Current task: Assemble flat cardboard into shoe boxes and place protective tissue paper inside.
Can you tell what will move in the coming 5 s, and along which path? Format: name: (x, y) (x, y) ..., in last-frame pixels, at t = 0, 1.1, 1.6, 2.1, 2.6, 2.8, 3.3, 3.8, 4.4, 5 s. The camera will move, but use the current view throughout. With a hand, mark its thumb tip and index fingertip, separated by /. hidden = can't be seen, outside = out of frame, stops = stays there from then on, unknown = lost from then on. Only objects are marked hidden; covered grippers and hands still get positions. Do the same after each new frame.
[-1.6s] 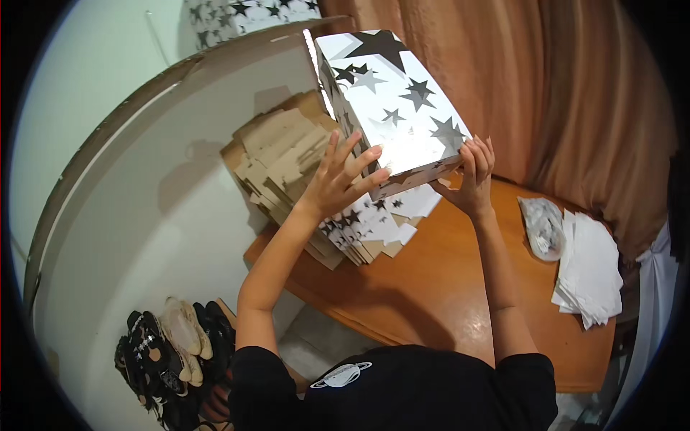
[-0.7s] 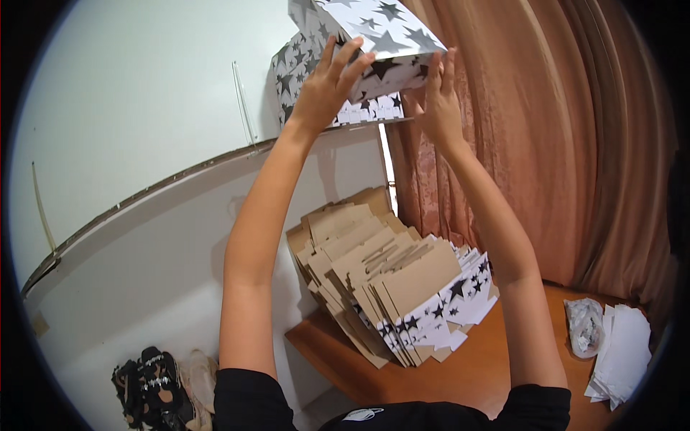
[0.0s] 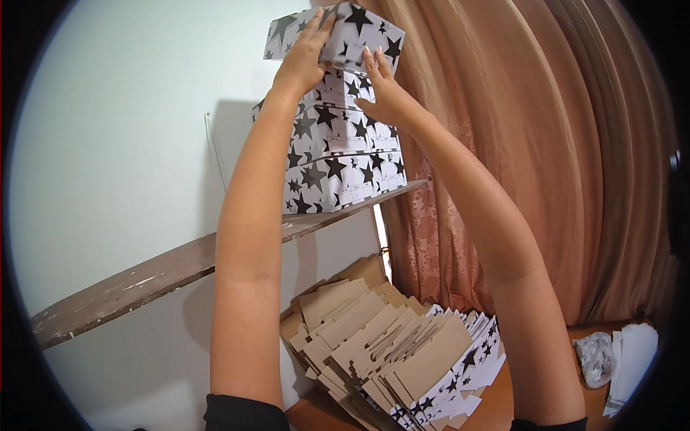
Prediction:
star-patterned shoe box: (337, 38) (296, 56) (308, 55) hidden hidden hidden hidden hidden hidden hidden
star-patterned folding cardboard shoe box: (448, 364) (448, 364) (448, 364) (448, 364) (453, 365) (466, 381) (512, 401) (533, 428) stops
left hand: (327, 63)/(337, 18) (317, 109)/(301, 74) (321, 109)/(312, 73) (419, 324)/(418, 302) (439, 388)/(437, 379) (497, 410)/(493, 405) (530, 430)/(518, 411) outside/(477, 426) outside/(487, 422) outside/(484, 427)
right hand: (357, 102)/(368, 48) (313, 75)/(326, 54) (330, 113)/(335, 96) (428, 326)/(432, 301) (453, 426)/(464, 415) (500, 393)/(506, 392) (567, 397)/(570, 377) outside/(583, 411) stops

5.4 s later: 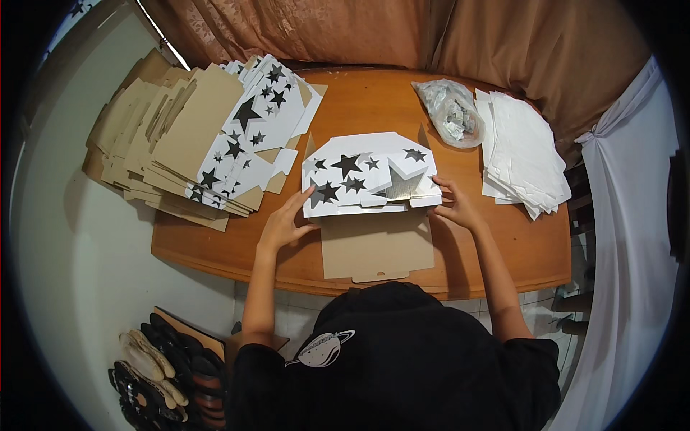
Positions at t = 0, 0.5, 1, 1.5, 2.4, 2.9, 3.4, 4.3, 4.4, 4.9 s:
star-patterned folding cardboard shoe box: (372, 192) (373, 186) (371, 180) (369, 185) (374, 202) (375, 212) (368, 210) (372, 219) stops
left hand: (312, 224)/(312, 186) (321, 206)/(311, 176) (319, 195)/(311, 172) (318, 215)/(310, 197) (316, 217)/(301, 214) (336, 245)/(301, 218) (336, 245)/(290, 215) (345, 250)/(292, 219) (344, 251)/(291, 220) (343, 253)/(333, 226)
right hand: (433, 213)/(433, 181) (428, 203)/(436, 176) (432, 189)/(433, 172) (429, 212)/(434, 194) (430, 223)/(435, 209) (426, 240)/(432, 218) (435, 201)/(468, 161) (411, 202)/(399, 183) (410, 203)/(386, 185) (414, 199)/(383, 183)

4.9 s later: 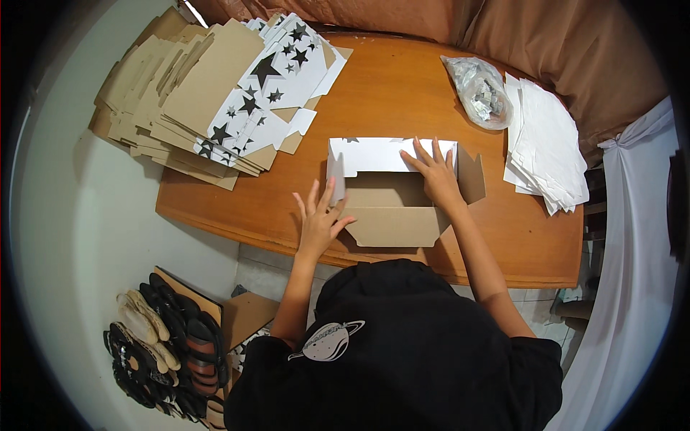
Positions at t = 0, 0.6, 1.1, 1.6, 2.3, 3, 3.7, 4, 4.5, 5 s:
left hand: (355, 222)/(347, 192) (357, 218)/(348, 187) (395, 200)/(389, 176) (403, 202)/(398, 174) unknown
right hand: (434, 173)/(404, 153) (441, 173)/(405, 153) (433, 179)/(404, 154) (470, 204)/(491, 179) (410, 225)/(427, 197) (413, 224)/(428, 197) (435, 251)/(439, 218) (434, 239)/(442, 216) (434, 203)/(445, 183) (400, 214)/(417, 183)

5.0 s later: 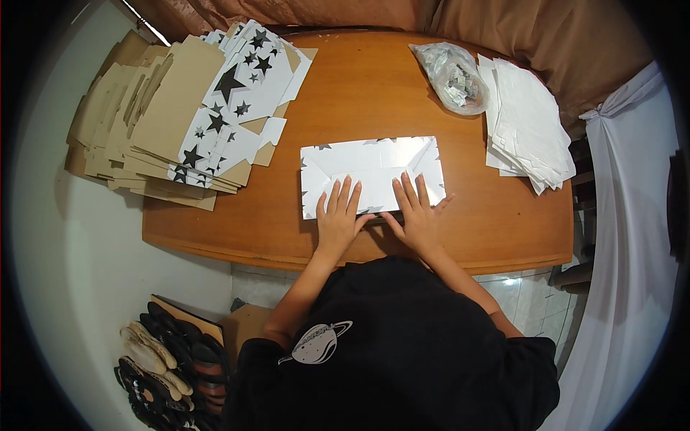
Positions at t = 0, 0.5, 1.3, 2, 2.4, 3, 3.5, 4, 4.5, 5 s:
star-patterned folding cardboard shoe box: (372, 179) (372, 179) (372, 176) (373, 173) (373, 175) (438, 113) (384, 157) (396, 173) (404, 165) (402, 169)
left hand: (372, 218)/(358, 185) (371, 216)/(356, 189) (355, 190)/(326, 167) (384, 212)/(365, 164) (418, 213)/(444, 177) (441, 183)/(420, 124) (332, 143)/(323, 106) (362, 191)/(337, 143) (473, 193)/(475, 165) (519, 157)/(519, 146)
right hand: (384, 214)/(398, 182) (385, 214)/(399, 185) (385, 210)/(397, 182) (438, 164)/(452, 144) (446, 218)/(463, 197) (430, 196)/(490, 151) (420, 203)/(421, 188) (409, 224)/(408, 214) (490, 195)/(492, 186) (535, 186)/(536, 181)

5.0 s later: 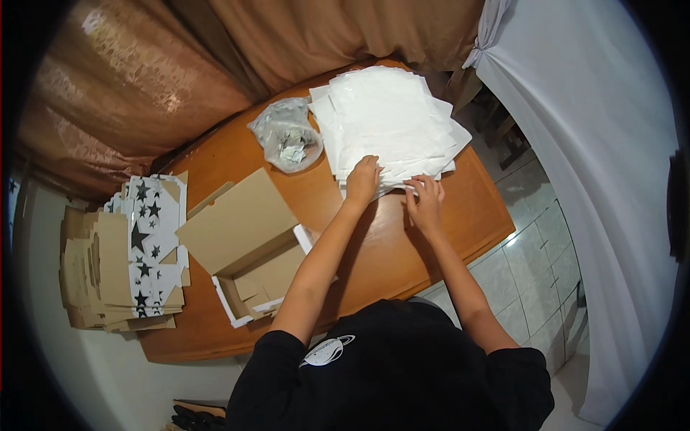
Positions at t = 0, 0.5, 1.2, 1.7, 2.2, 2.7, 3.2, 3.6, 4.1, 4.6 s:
white tissue paper sheet: (386, 121) (383, 120) (364, 214) (308, 220) (251, 236) (265, 232) (267, 234) (271, 237) (280, 241) (268, 246)
left hand: (381, 170)/(377, 159) (371, 162)/(376, 152) (310, 200)/(300, 186) (273, 244)/(259, 220) (239, 260)/(216, 241) unknown
right hand: (410, 190)/(409, 184) (410, 177)/(409, 164) (407, 265)/(389, 256) (356, 297)/(336, 291) (294, 307)/(275, 295) (297, 254)/(264, 230) (306, 242)/(267, 232) (302, 261)/(268, 247) (325, 271)/(296, 255) (277, 245)/(258, 233)

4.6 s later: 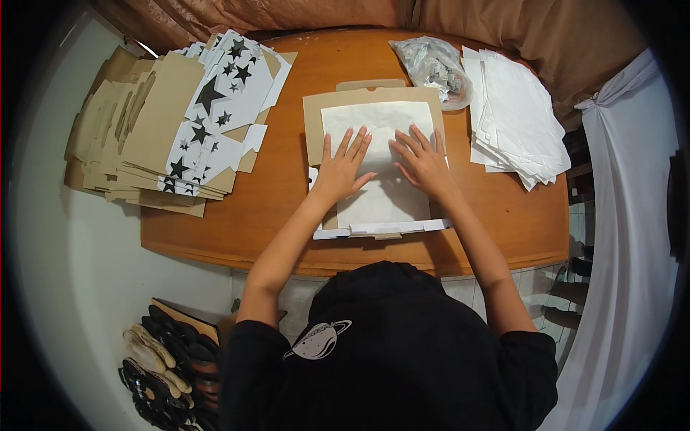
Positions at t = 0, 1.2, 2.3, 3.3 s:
left hand: (372, 175)/(368, 137) (439, 107)/(434, 102) (340, 142)/(328, 119) (337, 150)/(323, 133)
right hand: (400, 167)/(392, 145) (440, 107)/(439, 100) (385, 190)/(382, 161) (431, 148)/(440, 125)

